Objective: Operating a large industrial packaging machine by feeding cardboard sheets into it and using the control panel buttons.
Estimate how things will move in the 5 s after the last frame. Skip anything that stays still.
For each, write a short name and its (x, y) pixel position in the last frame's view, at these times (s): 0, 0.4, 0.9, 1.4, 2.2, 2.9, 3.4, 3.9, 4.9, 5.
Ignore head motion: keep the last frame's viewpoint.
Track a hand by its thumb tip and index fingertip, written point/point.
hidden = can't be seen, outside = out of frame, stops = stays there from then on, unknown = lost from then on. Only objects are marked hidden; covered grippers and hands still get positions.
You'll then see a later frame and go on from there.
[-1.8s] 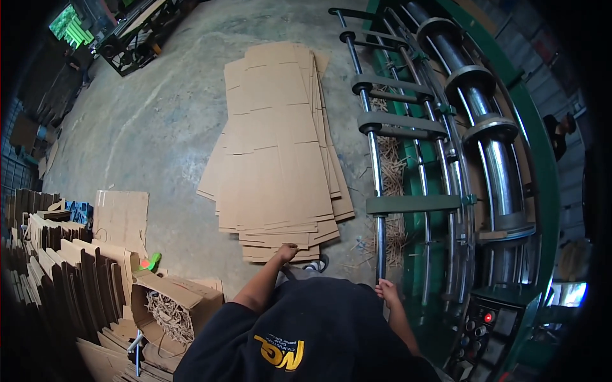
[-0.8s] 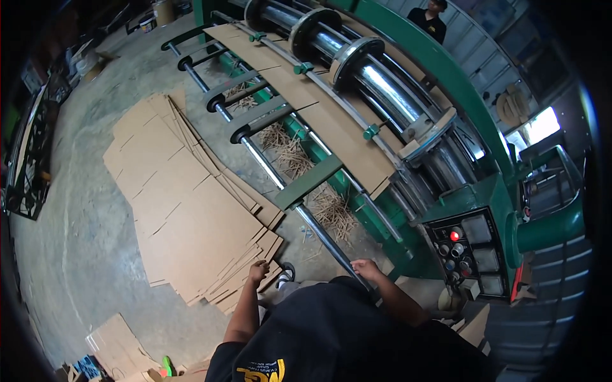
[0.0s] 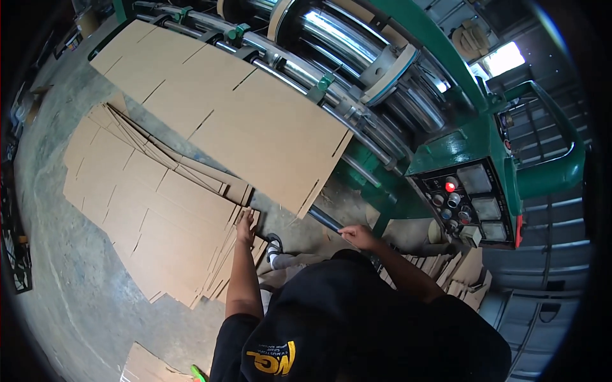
slotted cardboard sheet: (225, 107) (199, 137) (166, 160) (150, 209) (144, 215) stops
slotted cardboard sheet: hidden hidden hidden hidden hidden outside outside outside (183, 143) (164, 161)
left hand: (250, 211)/(247, 210) (230, 218)/(230, 223) (160, 262)/(157, 243) (196, 294)/(187, 284) (206, 298)/(206, 295) (235, 271)/(235, 268) (237, 253)/(238, 252) (257, 231)/(258, 230) (245, 217)/(247, 215) (241, 224)/(243, 224)
right hand: (344, 236)/(340, 232) (323, 229)/(312, 209) (265, 255)/(261, 244) (244, 277)/(248, 281) (307, 260)/(305, 260) (331, 243)/(329, 245) (333, 226)/(331, 226) (353, 248)/(351, 247) (325, 240)/(320, 221) (317, 233)/(311, 216)

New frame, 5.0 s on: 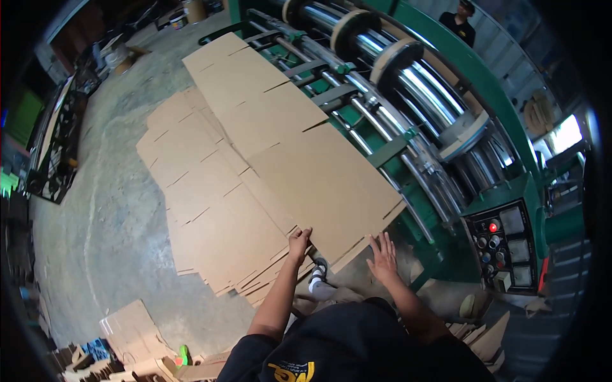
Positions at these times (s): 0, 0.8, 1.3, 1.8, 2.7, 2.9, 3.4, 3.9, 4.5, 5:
slotted cardboard sheet: (282, 143) (223, 191) (213, 186) (213, 186) (213, 186) (213, 186) (213, 186) (213, 186) (213, 186) hidden
slotted cardboard sheet: hidden hidden hidden hidden (406, 91) (406, 91) (406, 91) (275, 138) (234, 166) (212, 189)
left hand: (310, 229)/(311, 229) (234, 272)/(216, 266) (236, 286)/(235, 288) (257, 250)/(257, 247) (300, 237)/(300, 236) (303, 234)/(303, 234) (315, 226)/(316, 228) (304, 222)/(304, 224) (239, 246)/(219, 245) (245, 296)/(242, 295)
right hand: (374, 255)/(374, 238) (304, 257)/(301, 256) (405, 260)/(420, 248) (496, 263)/(508, 257) (492, 263)/(514, 258) (459, 265)/(482, 255) (414, 269)/(427, 248) (376, 262)/(378, 236) (315, 250)/(320, 239) (316, 273)/(315, 274)

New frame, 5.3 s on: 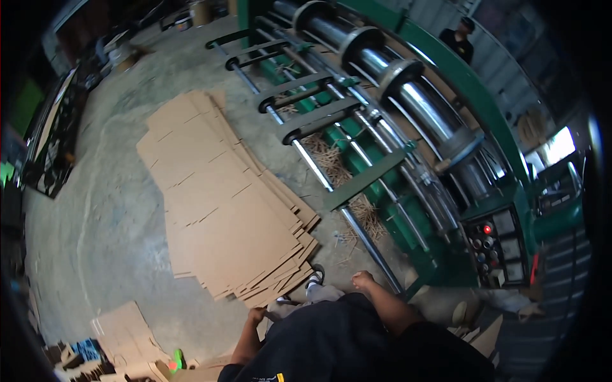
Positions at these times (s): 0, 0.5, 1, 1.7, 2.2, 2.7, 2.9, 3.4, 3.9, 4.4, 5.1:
slotted cardboard sheet: hidden (377, 105) (377, 105) (305, 143) (283, 160) (224, 190) stops
slotted cardboard sheet: hidden hidden hidden hidden hidden hidden hidden hidden (392, 108) (392, 108) (282, 150)
left hand: (267, 311)/(265, 308) (270, 278)/(269, 277) (299, 262)/(300, 261) (318, 225)/(315, 227) (267, 231)/(258, 224) (255, 292)/(251, 289) (255, 303)/(251, 301) (285, 288)/(281, 285) (298, 262)/(297, 260) (315, 248)/(314, 247) (299, 232)/(298, 234)
right hand: (353, 277)/(352, 279) (359, 269)/(358, 269) (369, 262)/(367, 259) (381, 260)/(382, 241) (344, 252)/(344, 237) (316, 276)/(315, 277) (332, 272)/(330, 273) (362, 264)/(359, 264) (370, 255)/(367, 255) (382, 259)/(379, 255) (365, 256)/(361, 239)

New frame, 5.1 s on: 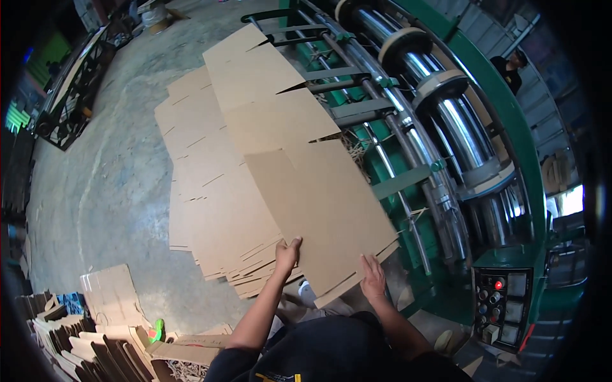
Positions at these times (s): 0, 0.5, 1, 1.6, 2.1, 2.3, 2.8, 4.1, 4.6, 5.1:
slotted cardboard sheet: (292, 158) (210, 191) (229, 179) (229, 179) (229, 179) (229, 179) (229, 179) hidden hidden hidden
slotted cardboard sheet: hidden hidden hidden (389, 120) (389, 120) (389, 120) (327, 140) (228, 178) stops
left hand: (300, 237)/(299, 238) (260, 276)/(254, 269) (244, 297)/(242, 293) (295, 272)/(292, 271) (323, 249)/(321, 248) (330, 244)/(327, 243) (327, 236)/(319, 234) (251, 298)/(247, 294) (276, 290)/(273, 286) (284, 271)/(283, 268)
right hand: (365, 274)/(364, 257) (315, 270)/(310, 270) (324, 286)/(322, 285) (365, 278)/(363, 276) (384, 282)/(382, 278) (386, 283)/(385, 277) (381, 280)/(387, 262) (333, 283)/(332, 281) (352, 279)/(350, 278) (362, 272)/(360, 269)

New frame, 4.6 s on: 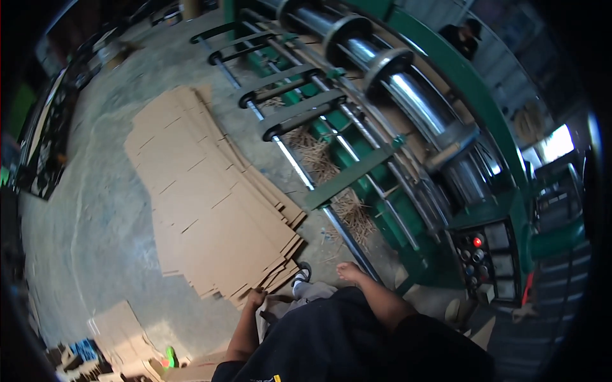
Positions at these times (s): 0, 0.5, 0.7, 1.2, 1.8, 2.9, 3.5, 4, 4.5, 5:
slotted cardboard sheet: hidden (357, 104) (357, 104) (357, 104) (260, 155) (223, 190) stops
slotted cardboard sheet: hidden hidden hidden hidden hidden hidden (345, 105) (345, 105) (281, 155) (241, 171)
left hand: (267, 292)/(264, 288) (271, 272)/(270, 269) (285, 264)/(285, 261) (308, 230)/(307, 233) (253, 230)/(254, 218) (270, 304)/(266, 301) (273, 267)/(271, 265) (302, 240)/(299, 239) (285, 235)/(283, 237) (225, 254)/(221, 258)
right hand: (337, 268)/(336, 268) (347, 260)/(344, 258) (356, 263)/(354, 260) (371, 264)/(372, 252) (315, 253)/(318, 237) (343, 272)/(343, 270) (357, 269)/(355, 266) (368, 271)/(367, 265) (353, 262)/(354, 240) (282, 249)/(284, 240)

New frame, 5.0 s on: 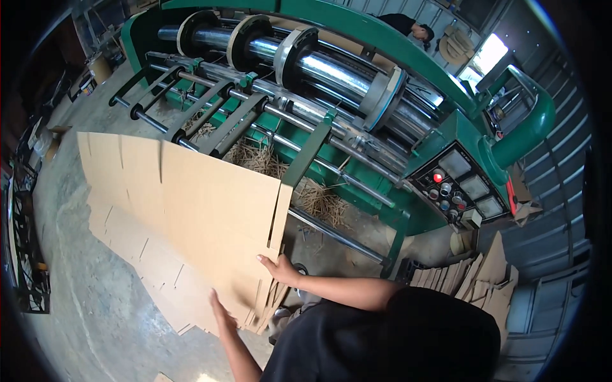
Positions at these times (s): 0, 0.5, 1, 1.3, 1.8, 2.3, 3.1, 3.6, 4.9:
slotted cardboard sheet: (196, 210) (182, 240) (182, 240) (182, 240) (182, 240) (182, 240) (182, 240) hidden hidden
slotted cardboard sheet: hidden hidden (296, 89) (296, 89) (296, 89) (296, 89) (205, 211) (190, 244) (190, 244)
left hand: (215, 292)/(215, 297) (230, 332)/(227, 331) (269, 312)/(270, 311) (254, 292)/(254, 290) (267, 272)/(268, 272) (269, 241)/(272, 243) (215, 290)/(204, 292) (240, 337)/(235, 334) (272, 276)/(271, 275)
right hand: (261, 265)/(260, 256) (280, 286)/(280, 285) (332, 256)/(331, 256) (332, 251)/(330, 250) (343, 245)/(340, 244) (348, 245)/(344, 238) (279, 266)/(277, 254) (297, 285)/(293, 283) (414, 232)/(424, 215)

